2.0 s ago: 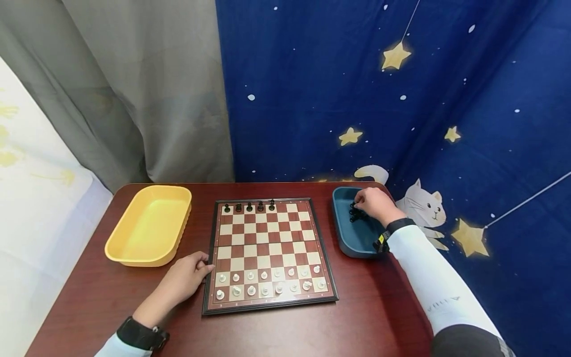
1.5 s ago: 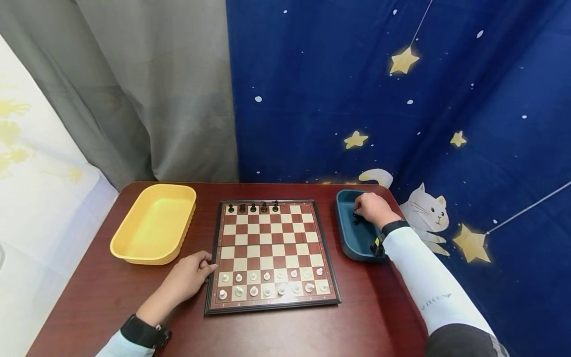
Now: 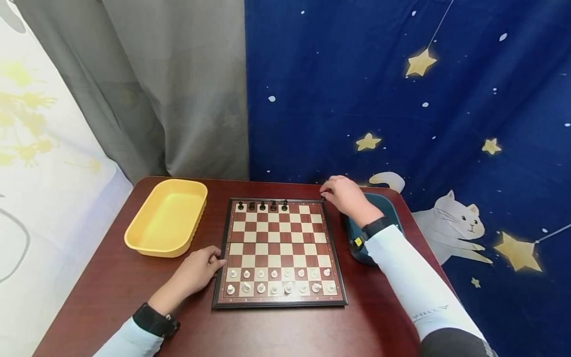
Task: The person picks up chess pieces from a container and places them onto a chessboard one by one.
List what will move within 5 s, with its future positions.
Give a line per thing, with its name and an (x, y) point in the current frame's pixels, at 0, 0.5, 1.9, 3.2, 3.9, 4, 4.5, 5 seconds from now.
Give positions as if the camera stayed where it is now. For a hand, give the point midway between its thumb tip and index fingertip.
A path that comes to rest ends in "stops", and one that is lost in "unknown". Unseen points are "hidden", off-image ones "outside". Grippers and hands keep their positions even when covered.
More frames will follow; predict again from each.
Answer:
black chess bishop: (323, 195) (297, 200) (295, 208) stops
black chess knight: hidden hidden hidden hidden (375, 212) (375, 210) (352, 199) (314, 196)
right hand: (326, 193) (302, 197) (322, 200) (377, 215) (379, 213) (379, 212) (355, 196) (316, 194)

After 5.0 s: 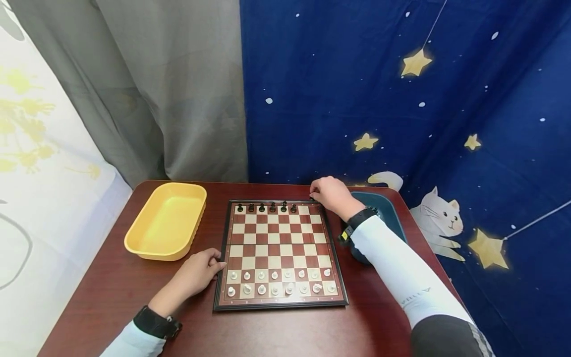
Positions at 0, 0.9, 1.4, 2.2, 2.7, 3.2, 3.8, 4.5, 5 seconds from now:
black chess knight: (312, 196) (303, 209) stops
black chess rook: hidden hidden hidden hidden hidden hidden (369, 219) (334, 198) (315, 206)
right hand: (315, 194) (305, 207) (324, 197) (381, 200) (383, 207) (376, 216) (373, 218) (339, 197) (320, 204)

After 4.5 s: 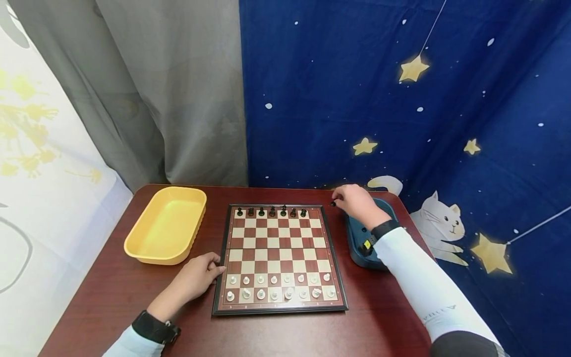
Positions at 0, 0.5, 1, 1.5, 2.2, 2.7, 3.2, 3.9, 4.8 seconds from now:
black chess rook: (334, 202) (315, 210) stops
black chess pawn: hidden hidden hidden hidden hidden (364, 227) (364, 225) (324, 211) (241, 211)
right hand: (338, 200) (320, 208) (317, 211) (331, 205) (371, 221) (369, 227) (368, 224) (327, 210) (247, 210)

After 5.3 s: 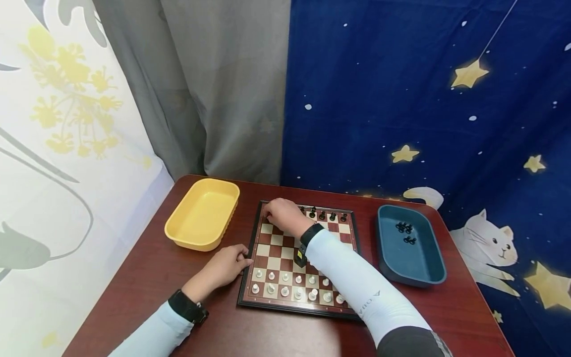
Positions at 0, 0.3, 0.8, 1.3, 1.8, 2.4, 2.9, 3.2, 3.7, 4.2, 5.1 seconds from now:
black chess pawn: hidden hidden hidden hidden (408, 237) (406, 234) (358, 210) (317, 209) (279, 214) (279, 220) (279, 220)
right hand: (269, 217) (270, 217) (314, 208) (405, 225) (413, 238) (410, 232) (362, 209) (321, 207) (284, 213) (282, 218) (365, 219)

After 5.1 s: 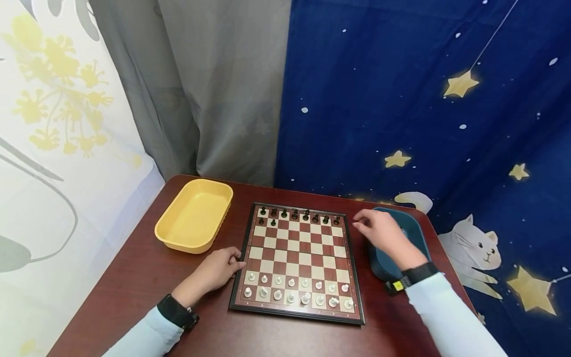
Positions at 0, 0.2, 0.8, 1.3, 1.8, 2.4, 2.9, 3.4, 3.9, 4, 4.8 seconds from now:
black chess pawn: hidden hidden hidden (403, 241) (397, 235) (338, 216) (290, 211) (283, 222) stops
right hand: (358, 223) (385, 226) (409, 241) (409, 243) (401, 236) (342, 216) (294, 213) (287, 223) (285, 223) (284, 223) (387, 219)

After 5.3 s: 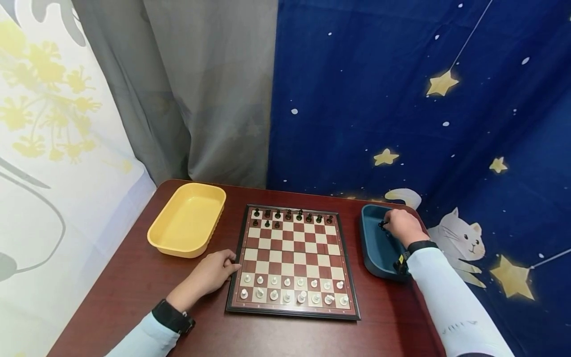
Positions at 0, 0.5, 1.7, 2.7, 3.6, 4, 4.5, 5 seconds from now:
black chess pawn: hidden (384, 226) (333, 210) (289, 224) stops
right hand: (390, 225) (388, 228) (335, 210) (292, 224) (333, 216) (384, 214) (383, 220) (382, 220)

